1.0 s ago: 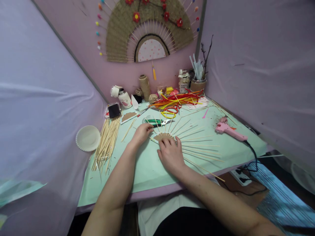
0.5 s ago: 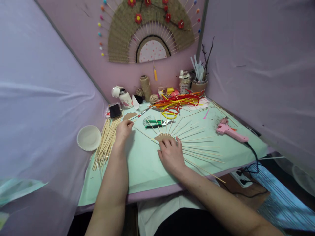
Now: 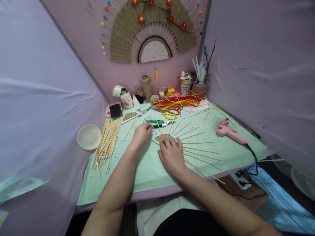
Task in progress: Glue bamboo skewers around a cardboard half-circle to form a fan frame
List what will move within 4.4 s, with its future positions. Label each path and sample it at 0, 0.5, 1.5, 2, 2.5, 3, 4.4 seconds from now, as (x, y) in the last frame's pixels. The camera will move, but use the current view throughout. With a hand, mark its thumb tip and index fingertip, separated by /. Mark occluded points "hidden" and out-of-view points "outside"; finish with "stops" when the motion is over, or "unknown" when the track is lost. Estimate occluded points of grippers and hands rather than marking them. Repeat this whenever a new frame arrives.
left hand: (150, 127)/(152, 127) (155, 130)/(158, 131) (156, 130)/(158, 131) (155, 130)/(158, 131) (156, 131)/(158, 132) (156, 131)/(158, 131) (126, 133)/(127, 134)

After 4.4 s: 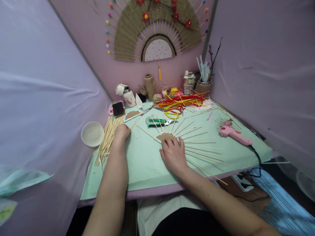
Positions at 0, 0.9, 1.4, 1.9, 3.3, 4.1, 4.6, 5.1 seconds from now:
pink hot glue gun: (233, 134) (233, 134) (231, 131) hidden (171, 129) (180, 134) (179, 137) (168, 134)
bamboo skewer: (133, 126) (127, 117) (139, 120) (143, 120) (142, 124) (181, 70) (155, 100) (143, 116)
left hand: (129, 131)/(130, 131) (131, 119)/(125, 111) (143, 120)/(138, 112) (147, 121)/(143, 114) (142, 125)/(147, 124) (188, 88)/(181, 92) (158, 106)/(163, 102) (147, 120)/(144, 112)
right hand: (163, 148)/(162, 143) (207, 136)/(207, 128) (230, 134)/(239, 133) unknown

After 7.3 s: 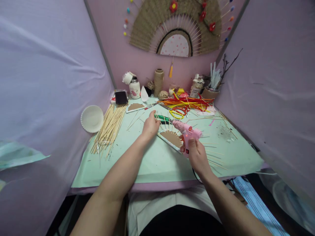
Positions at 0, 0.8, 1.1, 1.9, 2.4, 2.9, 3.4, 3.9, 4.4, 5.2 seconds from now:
pink hot glue gun: (188, 133) (244, 127) (253, 130) (240, 142) stops
bamboo skewer: (157, 118) (159, 121) (159, 119) (148, 116) (152, 117) (163, 123) stops
left hand: (158, 121)/(155, 111) (157, 123)/(156, 114) (157, 122)/(155, 113) (146, 118)/(143, 109) (150, 119)/(148, 110) (162, 122)/(162, 123) stops
right hand: (190, 135)/(179, 138) (245, 126)/(230, 132) (246, 129)/(241, 139) (175, 148)/(176, 141) (170, 142)/(176, 138) stops

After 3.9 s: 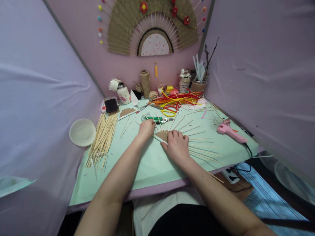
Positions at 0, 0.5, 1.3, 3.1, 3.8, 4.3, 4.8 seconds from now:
pink hot glue gun: (230, 132) (230, 132) (230, 132) (230, 132) (227, 129) (229, 126) (205, 126)
bamboo skewer: (128, 126) (128, 126) (128, 126) (128, 122) (138, 119) (142, 121) (144, 121)
left hand: (154, 124)/(155, 126) (154, 124)/(155, 126) (153, 124)/(155, 126) (128, 128)/(129, 128) (140, 120)/(137, 116) (144, 121)/(141, 115) (145, 120)/(146, 119)
right hand: (163, 141)/(169, 136) (163, 141)/(169, 136) (163, 141)/(168, 136) (159, 155)/(162, 147) (223, 130)/(231, 133) (230, 125)/(230, 128) unknown

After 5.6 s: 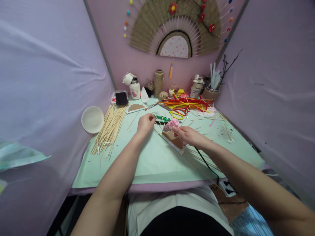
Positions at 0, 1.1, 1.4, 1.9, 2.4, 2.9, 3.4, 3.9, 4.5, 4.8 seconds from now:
pink hot glue gun: (173, 126) (185, 125) (235, 127) (232, 140) (236, 144) stops
bamboo skewer: (154, 119) (155, 118) (155, 118) (158, 120) (157, 122) (158, 123) stops
right hand: (170, 126)/(175, 138) (184, 127)/(184, 139) (231, 132)/(228, 137) (231, 138)/(241, 134) (160, 156)/(163, 140) (158, 156)/(164, 141) stops

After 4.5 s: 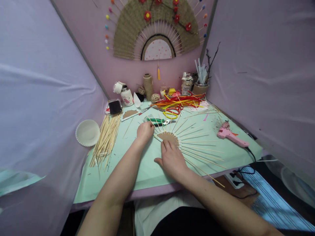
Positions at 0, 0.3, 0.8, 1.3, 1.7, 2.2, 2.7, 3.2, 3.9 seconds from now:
left hand: (152, 126)/(153, 128) (152, 126)/(153, 128) (146, 124)/(143, 124) (154, 137)/(149, 133) (152, 135)/(149, 131) (152, 135)/(150, 131) (146, 132)/(143, 127) (138, 117)/(139, 114) (142, 118)/(142, 114)
right hand: (155, 158)/(160, 143) (155, 158)/(160, 143) (156, 160)/(160, 142) (185, 160)/(179, 142) (176, 170)/(167, 152) (174, 170)/(167, 152) (170, 129)/(167, 126) (156, 105)/(153, 106) (151, 114)/(151, 112)

